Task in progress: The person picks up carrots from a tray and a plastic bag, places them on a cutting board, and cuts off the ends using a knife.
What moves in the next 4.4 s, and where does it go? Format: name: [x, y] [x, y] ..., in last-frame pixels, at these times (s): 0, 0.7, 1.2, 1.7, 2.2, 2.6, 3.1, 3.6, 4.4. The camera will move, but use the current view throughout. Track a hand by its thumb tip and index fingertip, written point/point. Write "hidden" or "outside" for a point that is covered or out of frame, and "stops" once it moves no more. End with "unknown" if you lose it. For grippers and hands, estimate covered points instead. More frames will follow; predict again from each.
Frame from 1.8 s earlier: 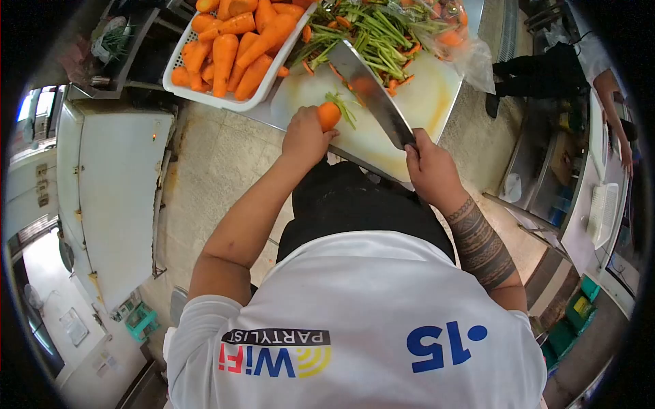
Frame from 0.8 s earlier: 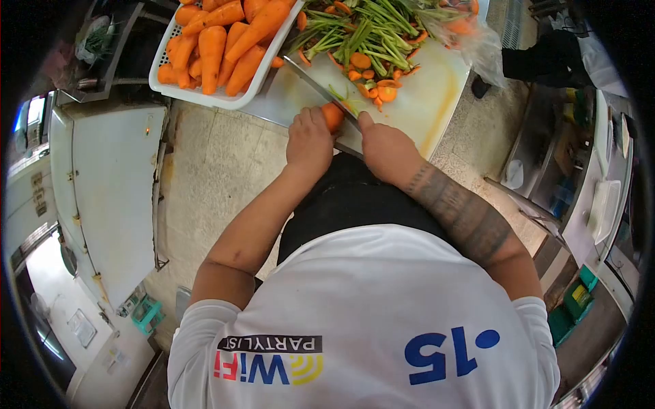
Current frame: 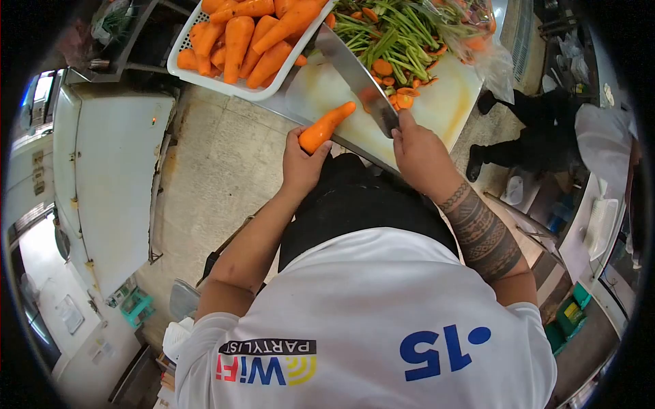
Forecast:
large kitchen knife: [360, 84] [373, 100] [374, 98] [375, 98] [377, 101] [370, 96] [382, 102] [367, 107] [386, 98]
orange carrot: [324, 128] [257, 43] [237, 41] stops
slender orange carrot: hidden hidden outside outside [346, 30] [331, 121] [309, 110] [341, 113] [305, 88]
left hand: [330, 142]/[307, 130] [258, 68]/[240, 50] outside outside [319, 35]/[325, 32] [329, 133]/[312, 121] [318, 117]/[302, 100] [346, 124]/[331, 103] [313, 103]/[294, 76]
right hand: [396, 136]/[401, 129] [407, 141]/[412, 136] [409, 141]/[413, 135] [411, 147]/[411, 138] [410, 140]/[413, 131] [405, 137]/[411, 131] [410, 142]/[416, 136] [411, 154]/[412, 145] [420, 141]/[423, 134]

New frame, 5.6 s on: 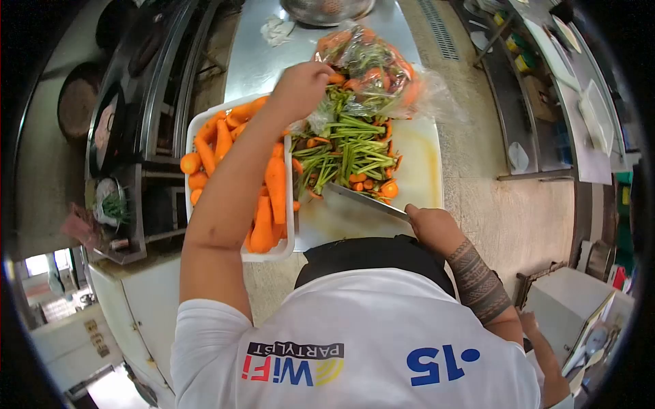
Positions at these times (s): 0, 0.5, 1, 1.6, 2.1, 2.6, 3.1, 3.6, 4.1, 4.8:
large kitchen knife: [369, 201] [372, 201] [369, 202] [371, 205] [361, 216] [380, 203] [373, 231] [363, 242] [375, 212] [375, 210]
thick tapered carrot: hidden hidden [354, 78] [342, 239] [347, 239] [343, 231] [354, 241] [356, 241] [351, 251] [222, 228]
left hand: [326, 78]/[328, 74] [392, 85]/[373, 75] [347, 93]/[332, 89] [354, 267]/[334, 251] [357, 267]/[335, 250] [351, 242]/[322, 239] [361, 269]/[341, 251] [358, 265]/[344, 252] [360, 269]/[338, 255] [239, 230]/[198, 229]
right hand: [416, 220]/[415, 216] [418, 221]/[415, 217] [415, 226]/[412, 219] [410, 216]/[408, 208] [402, 228]/[401, 221] [417, 222]/[420, 216] [423, 239]/[421, 232] [416, 250]/[409, 242] [412, 225]/[411, 215] [413, 230]/[416, 223]

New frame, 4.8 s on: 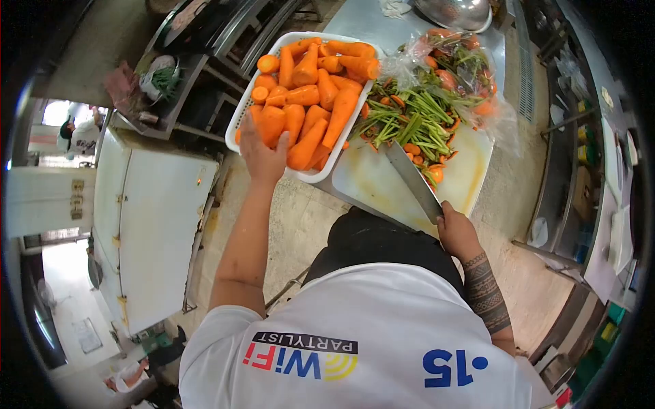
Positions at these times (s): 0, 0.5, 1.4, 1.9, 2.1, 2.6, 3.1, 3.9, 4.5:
thick tapered carrot: [270, 126] [267, 120] [273, 147] hidden hidden hidden [267, 144] stops
large plump carrot: hidden hidden hidden hidden hidden hidden [381, 137] [376, 204] [379, 194]
left hand: [286, 134]/[251, 112] [278, 126]/[256, 107] [262, 136]/[247, 126] [456, 74]/[443, 63] [448, 90]/[441, 77] [441, 81]/[433, 66] [388, 158]/[377, 143] [372, 219]/[371, 195] [384, 216]/[366, 193]

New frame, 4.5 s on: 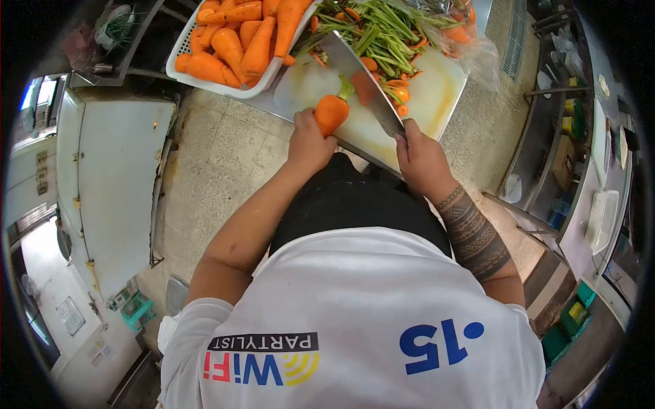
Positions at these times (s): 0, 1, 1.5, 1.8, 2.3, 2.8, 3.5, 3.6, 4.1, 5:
large kitchen knife: [365, 87] [352, 100] [359, 100] [358, 98] [359, 96] [362, 98] [360, 94] [362, 97] [359, 98] [357, 94]
large plump carrot: [329, 115] [319, 135] [246, 36] outside outside stops
large tapered carrot: hidden hidden hidden hidden hidden hidden outside outside [316, 113] [300, 115]
left hand: [331, 136]/[310, 110] [319, 151]/[305, 121] [245, 45]/[218, 8] outside outside outside outside outside [305, 131]/[295, 116] [293, 131]/[286, 96]
right hand: [398, 139]/[406, 135] [382, 140]/[388, 131] [391, 140]/[396, 128] [391, 139]/[396, 130] [397, 141]/[397, 132] [395, 144]/[397, 136] [394, 141]/[394, 135] [396, 140]/[395, 133] [391, 134]/[395, 127] [389, 130]/[394, 126]

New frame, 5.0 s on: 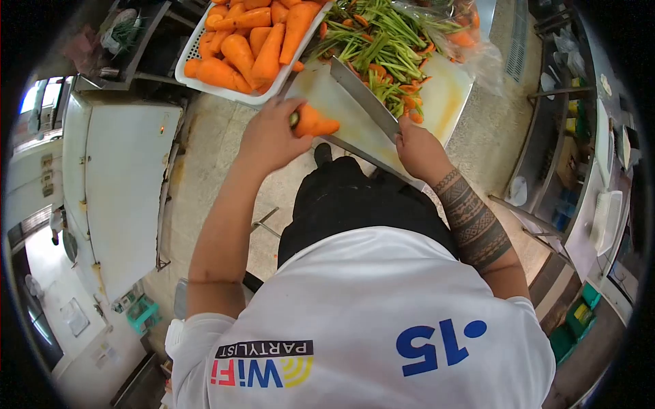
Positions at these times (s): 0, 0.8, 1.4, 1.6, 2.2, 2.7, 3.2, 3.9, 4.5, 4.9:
large kitchen knife: [366, 100] [357, 97] [349, 104] [345, 105] [356, 90] stops
large tapered carrot: [312, 122] [335, 120] [338, 122] [339, 123] [322, 116] [251, 21] hidden hidden hidden hidden
left hand: [306, 137]/[298, 102] [336, 140]/[322, 105] [336, 143]/[322, 109] [337, 141]/[322, 109] [325, 132]/[305, 96] [252, 38]/[232, 10] outside outside outside outside
right hand: [398, 136]/[403, 132] [393, 142]/[399, 138] [396, 144]/[396, 137] [390, 145]/[392, 134] [389, 127]/[392, 117] [392, 131]/[395, 127] stops

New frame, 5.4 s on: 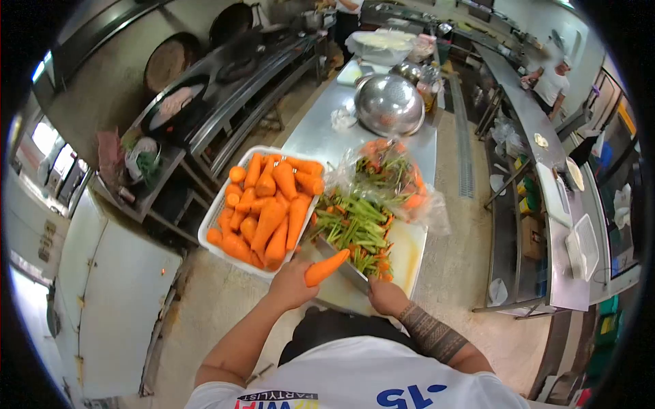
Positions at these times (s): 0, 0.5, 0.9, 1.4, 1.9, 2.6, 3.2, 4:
large kitchen knife: [345, 266] [339, 263] [334, 266] [348, 267] [357, 269] [333, 285] [322, 281] [346, 271]
medium orange carrot: [325, 268] [328, 291] [327, 294] [335, 280] [319, 294] [321, 299] [321, 299] [267, 261]
left hand: [319, 283]/[313, 262] [320, 308]/[314, 289] [318, 306]/[318, 285] [343, 286]/[314, 278] [315, 297]/[315, 296] [326, 305]/[316, 301] [327, 306]/[315, 301] [272, 272]/[257, 257]
right hand: [369, 290]/[374, 286] [365, 286]/[369, 282] [357, 288]/[361, 283] [370, 294]/[374, 288] [379, 298]/[384, 294] [365, 304]/[368, 298] [354, 304]/[357, 296] [369, 293]/[373, 287]

